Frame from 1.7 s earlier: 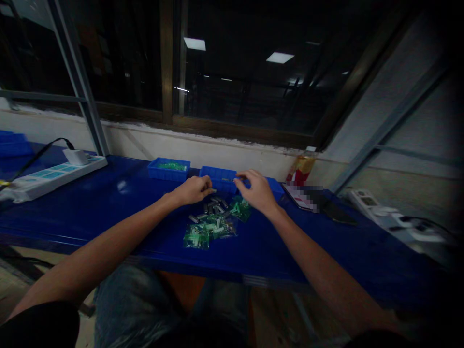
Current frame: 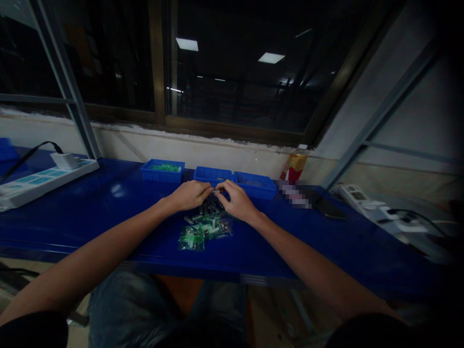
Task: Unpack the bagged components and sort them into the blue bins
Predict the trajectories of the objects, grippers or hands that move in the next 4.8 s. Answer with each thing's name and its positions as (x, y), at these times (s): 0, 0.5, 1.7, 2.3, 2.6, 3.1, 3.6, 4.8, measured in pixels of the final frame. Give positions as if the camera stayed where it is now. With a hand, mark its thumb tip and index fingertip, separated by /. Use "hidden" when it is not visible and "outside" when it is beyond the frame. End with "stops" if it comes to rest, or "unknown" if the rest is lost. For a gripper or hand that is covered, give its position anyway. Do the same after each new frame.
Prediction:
left hand: (212, 190)/(208, 196) (214, 196)/(214, 190) (215, 188)/(213, 190) (214, 191)/(216, 185) (214, 185)/(210, 192) (215, 189)/(216, 186) (213, 186)/(207, 192) (201, 198)/(201, 192)

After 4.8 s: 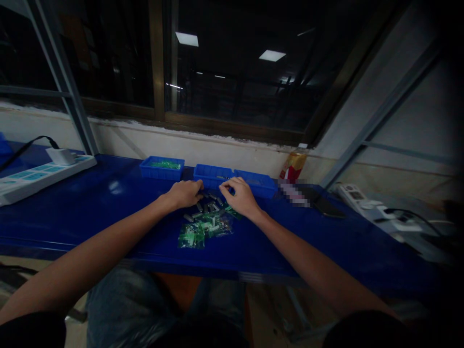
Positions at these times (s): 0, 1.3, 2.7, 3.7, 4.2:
left hand: (201, 196)/(201, 190) (212, 191)/(209, 195) (214, 189)/(216, 184) (213, 188)/(214, 189) (211, 190)/(213, 188)
right hand: (221, 186)/(221, 190) (216, 194)/(215, 193) (219, 186)/(219, 192) (219, 192)/(218, 187) (217, 188)/(214, 190)

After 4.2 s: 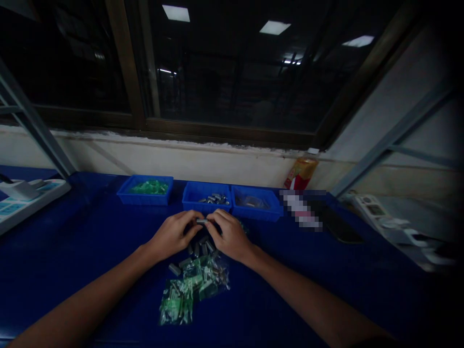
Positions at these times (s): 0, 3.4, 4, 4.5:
small silver cylindrical component: (202, 221) (203, 227) (203, 232) (203, 231)
left hand: (200, 225)/(202, 221) (200, 226)/(201, 228) (200, 228)/(198, 239) (199, 229)/(200, 235)
right hand: (208, 222)/(205, 223) (245, 215)/(241, 204) (206, 231)/(207, 231) (206, 236)/(205, 228)

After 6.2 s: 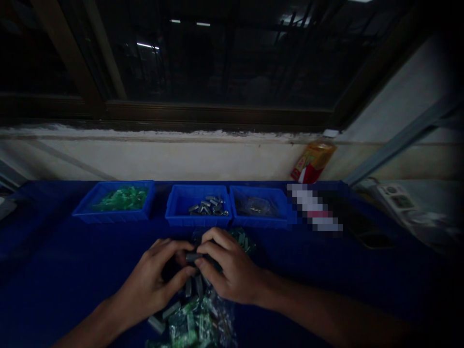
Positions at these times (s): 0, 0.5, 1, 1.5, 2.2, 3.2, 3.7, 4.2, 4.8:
left hand: (189, 264)/(192, 253) (187, 261)/(185, 271) (187, 265)/(189, 262) (188, 267)/(188, 268) (187, 264)/(188, 259) (189, 256)/(192, 248) (185, 253)/(181, 264) (189, 253)/(183, 263) (197, 250)/(189, 266)
right hand: (199, 262)/(197, 259) (198, 270)/(195, 259) (197, 266)/(196, 261) (196, 270)/(196, 265) (198, 268)/(195, 263) (199, 259)/(198, 254) (195, 267)/(195, 256) (336, 221)/(344, 212) (201, 264)/(199, 257)

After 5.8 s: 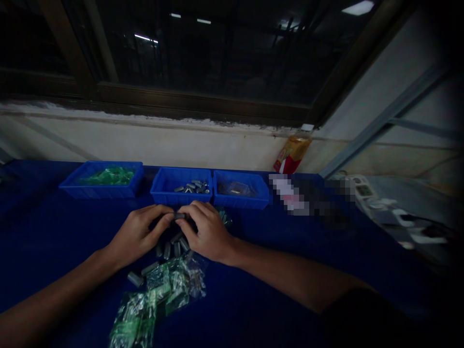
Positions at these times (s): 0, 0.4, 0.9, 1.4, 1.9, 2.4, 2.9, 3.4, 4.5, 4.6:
small silver cylindrical component: (179, 216) (173, 216) (174, 215) (176, 216) (174, 216) (204, 181) hidden hidden hidden hidden
left hand: (173, 216)/(175, 217) (175, 221)/(179, 212) (173, 219)/(176, 209) (170, 213)/(167, 225) (174, 221)/(178, 214) (173, 215)/(177, 210) (167, 225)/(170, 219) stops
right hand: (180, 220)/(178, 217) (179, 216)/(180, 222) (179, 215)/(179, 220) (178, 220)/(176, 216) (180, 219)/(181, 217) (207, 187)/(208, 185) (215, 186)/(211, 179) (206, 200)/(203, 188) stops

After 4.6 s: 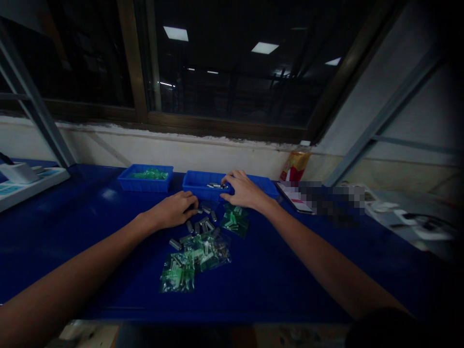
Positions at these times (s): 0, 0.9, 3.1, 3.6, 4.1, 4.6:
small silver cylindrical component: (199, 211) (203, 212) (207, 205) (207, 204) (205, 207) (211, 204)
left hand: (197, 211)/(197, 209) (201, 212)/(200, 210) (205, 205)/(204, 204) (203, 204)/(204, 203) (205, 204)/(205, 204) (209, 197)/(206, 211)

